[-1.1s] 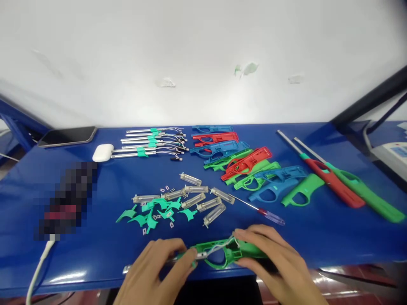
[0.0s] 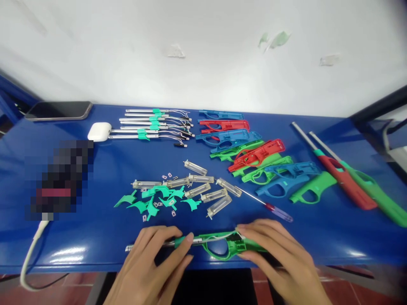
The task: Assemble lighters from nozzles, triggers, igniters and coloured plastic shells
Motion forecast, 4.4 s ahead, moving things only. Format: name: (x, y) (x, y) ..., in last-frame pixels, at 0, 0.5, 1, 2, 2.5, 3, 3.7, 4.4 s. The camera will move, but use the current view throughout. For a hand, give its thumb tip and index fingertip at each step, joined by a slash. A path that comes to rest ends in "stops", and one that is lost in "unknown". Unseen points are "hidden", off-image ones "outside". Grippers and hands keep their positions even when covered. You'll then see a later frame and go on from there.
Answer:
teal plastic trigger: (192, 203) (192, 203) (192, 203) (191, 206) (194, 204) (220, 254) (221, 247) (226, 249)
left hand: (175, 251)/(192, 236) (179, 245)/(194, 235) (178, 245)/(193, 237) (178, 207)/(185, 203) (180, 201)/(184, 202) (189, 254)/(206, 253) (199, 250)/(208, 246) (202, 248)/(213, 243)
right hand: (244, 252)/(238, 232) (244, 238)/(237, 235) (248, 248)/(243, 243) (251, 248)/(245, 249) (249, 248)/(243, 248) (249, 247)/(244, 248) (246, 249)/(244, 250) (245, 250)/(242, 251)

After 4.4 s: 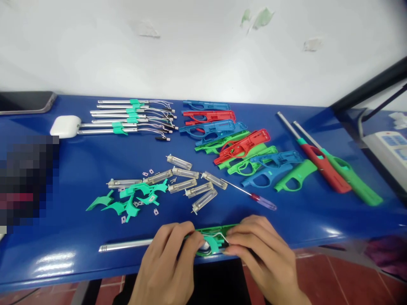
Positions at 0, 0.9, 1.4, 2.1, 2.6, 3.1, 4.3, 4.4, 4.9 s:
teal plastic trigger: (212, 243) (212, 240) (211, 240) (208, 236) (210, 236) (213, 238) stops
left hand: (188, 245)/(199, 238) (185, 247)/(200, 240) (178, 242)/(192, 235) (181, 236)/(193, 228) (179, 235)/(194, 225) (188, 246)/(208, 237) (194, 251)/(211, 239) (195, 253)/(211, 240) (188, 258)/(208, 241)
right hand: (229, 244)/(226, 245) (220, 246)/(209, 234) (219, 243)/(211, 235) (216, 244)/(206, 233) (229, 240)/(222, 227) (237, 235)/(227, 235) (227, 231)/(225, 239) (224, 230)/(226, 239) (231, 239)/(224, 239)

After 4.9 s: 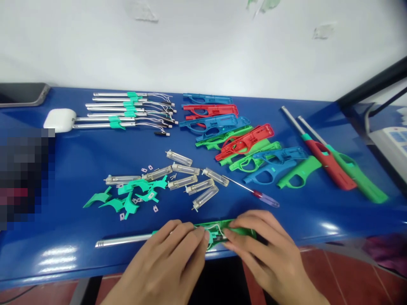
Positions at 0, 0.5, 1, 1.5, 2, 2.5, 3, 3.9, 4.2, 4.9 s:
metal nozzle with teal collar and wired igniter: (156, 235) (160, 232) (159, 230) (162, 232) (161, 233) (162, 232) (163, 232) (163, 228) (163, 228) (160, 227)
left hand: (188, 256)/(208, 239) (201, 252)/(214, 241) (189, 251)/(211, 235) (165, 236)/(186, 228) (158, 232)/(193, 221) (158, 233)/(195, 223) (160, 236)/(193, 224) (165, 234)/(194, 226) (167, 233)/(194, 227) (165, 236)/(192, 227)
right hand: (233, 236)/(225, 237) (234, 235)/(225, 236) (231, 241)/(229, 231) (215, 252)/(210, 227) (217, 235)/(206, 226) (216, 236)/(205, 222) (213, 236)/(206, 222) (215, 235)/(211, 222) (216, 235)/(213, 224) (231, 229)/(220, 220)

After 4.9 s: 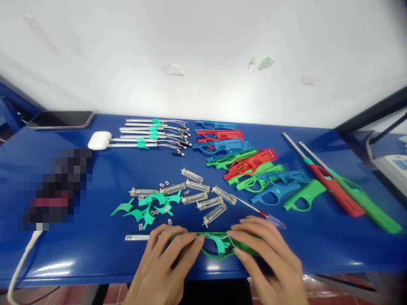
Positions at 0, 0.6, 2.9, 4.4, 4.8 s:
clear plastic fuel tank: (215, 213) (219, 216) hidden hidden (298, 246)
small pale valve clip: (170, 222) (170, 219) (200, 256) hidden (297, 241)
left hand: (179, 248)/(204, 241) (160, 220)/(172, 223) (190, 252)/(192, 263) unknown
right hand: (241, 245)/(230, 234) (225, 214)/(221, 211) unknown

